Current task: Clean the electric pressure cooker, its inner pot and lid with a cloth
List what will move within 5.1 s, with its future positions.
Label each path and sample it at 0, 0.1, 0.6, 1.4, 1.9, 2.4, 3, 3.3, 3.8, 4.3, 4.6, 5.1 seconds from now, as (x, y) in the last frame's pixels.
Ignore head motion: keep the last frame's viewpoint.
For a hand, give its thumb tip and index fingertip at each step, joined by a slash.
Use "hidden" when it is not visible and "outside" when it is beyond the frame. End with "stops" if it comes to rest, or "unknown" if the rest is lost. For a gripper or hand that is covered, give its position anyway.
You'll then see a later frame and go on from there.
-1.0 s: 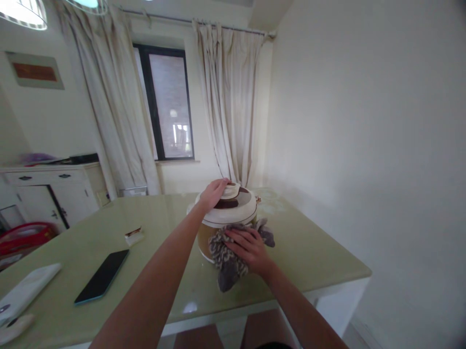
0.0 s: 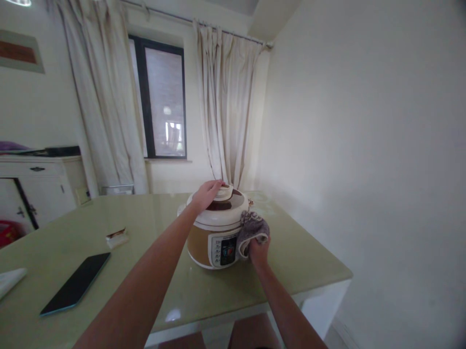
purple-grey patterned cloth: (253, 231) (252, 227) (227, 212) (242, 199) (214, 211) (208, 202) (205, 194) (210, 196) (209, 216) (185, 222) (193, 209) (210, 241)
left hand: (221, 180)/(227, 185) (222, 179)/(227, 185) (209, 172)/(218, 183) (203, 177)/(208, 192) (194, 179)/(196, 194) (187, 191)/(188, 194) (158, 173)/(160, 171) (150, 159)/(163, 158) (176, 155)/(186, 159) (154, 146)/(160, 158) (180, 146)/(174, 164) unknown
right hand: (249, 229)/(253, 220) (250, 221)/(254, 214) (220, 211)/(224, 195) (231, 192)/(238, 192) (200, 206)/(207, 197) (201, 209)/(206, 183) (232, 185)/(229, 185) (248, 187)/(243, 179) (216, 191)/(208, 171) unknown

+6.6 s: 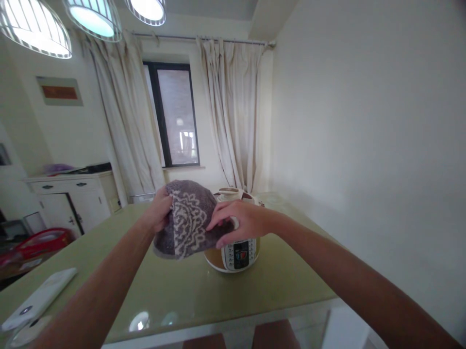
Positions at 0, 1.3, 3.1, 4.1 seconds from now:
purple-grey patterned cloth: (189, 220) (202, 207) (198, 208) (210, 209)
left hand: (193, 197)/(191, 188) (207, 186)/(203, 189) (219, 196)/(221, 198) (236, 211)/(237, 202)
right hand: (217, 240)/(207, 229) (223, 187)/(223, 189) (231, 179)/(226, 186) (232, 181)/(227, 189)

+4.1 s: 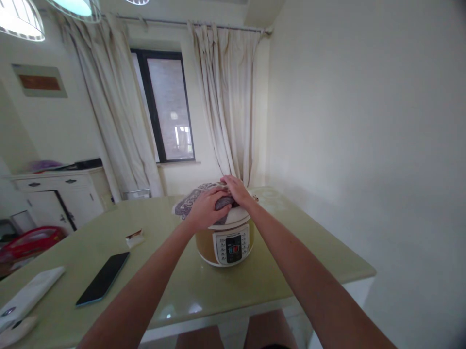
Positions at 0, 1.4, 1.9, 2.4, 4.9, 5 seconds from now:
purple-grey patterned cloth: (202, 204) (234, 234) (194, 240) hidden (256, 230) (256, 230)
left hand: (229, 206)/(229, 196) (245, 265)/(256, 253) (208, 251)/(207, 241) unknown
right hand: (225, 175)/(220, 183) (220, 178)/(218, 185) (218, 179)/(217, 186) (220, 175)/(219, 182) (262, 227)/(259, 227) (262, 227)/(259, 226)

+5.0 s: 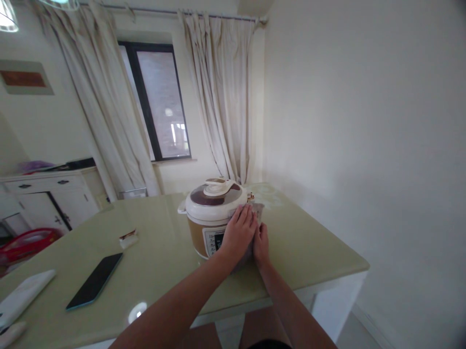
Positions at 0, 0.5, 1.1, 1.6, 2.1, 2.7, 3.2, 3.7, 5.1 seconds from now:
purple-grey patterned cloth: (250, 228) (258, 230) (266, 230) (253, 219) (235, 214) (220, 212) (245, 218) hidden (256, 203)
left hand: (253, 229)/(255, 213) (259, 228)/(260, 225) (268, 227)/(272, 213) (223, 178)/(224, 175) (221, 178)/(223, 181) (209, 168)/(218, 178) (210, 170)/(218, 178) (212, 170)/(218, 178) (214, 173)/(219, 180)
right hand: (256, 225)/(254, 224) (258, 230)/(265, 224) (273, 222)/(259, 216) (250, 210)/(254, 204) (219, 216)/(225, 202) (200, 224)/(204, 208) (245, 207)/(247, 201) unknown

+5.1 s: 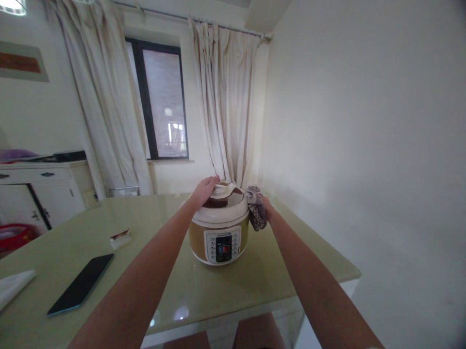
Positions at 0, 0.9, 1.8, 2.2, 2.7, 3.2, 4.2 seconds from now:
purple-grey patterned cloth: (256, 207) (236, 242) (216, 242) (225, 246) (228, 233) (235, 241) (240, 208)
right hand: (254, 192)/(251, 197) (241, 235)/(248, 225) (201, 252)/(202, 235) (216, 243)/(225, 227) (219, 230)/(228, 212) (232, 230)/(240, 217) (238, 194)/(242, 191)

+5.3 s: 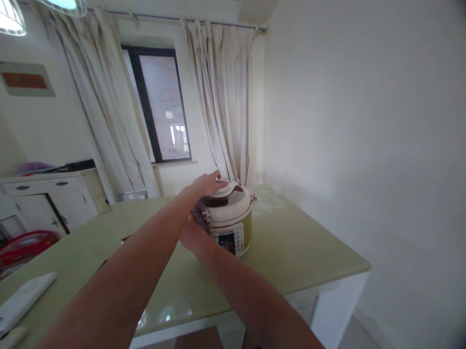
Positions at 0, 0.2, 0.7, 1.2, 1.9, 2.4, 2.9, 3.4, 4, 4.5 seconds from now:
purple-grey patterned cloth: (199, 217) (210, 237) (232, 244) (228, 241) (231, 243) (226, 245) (234, 245) (218, 247) (215, 250) (237, 230)
right hand: (174, 231)/(171, 226) (196, 251)/(191, 235) (227, 241)/(230, 226) (214, 245)/(215, 226) (222, 241)/(225, 227) (208, 237)/(217, 228) (226, 230)/(232, 225) (198, 239)/(210, 231) (196, 239)/(205, 233) (240, 208)/(245, 212)

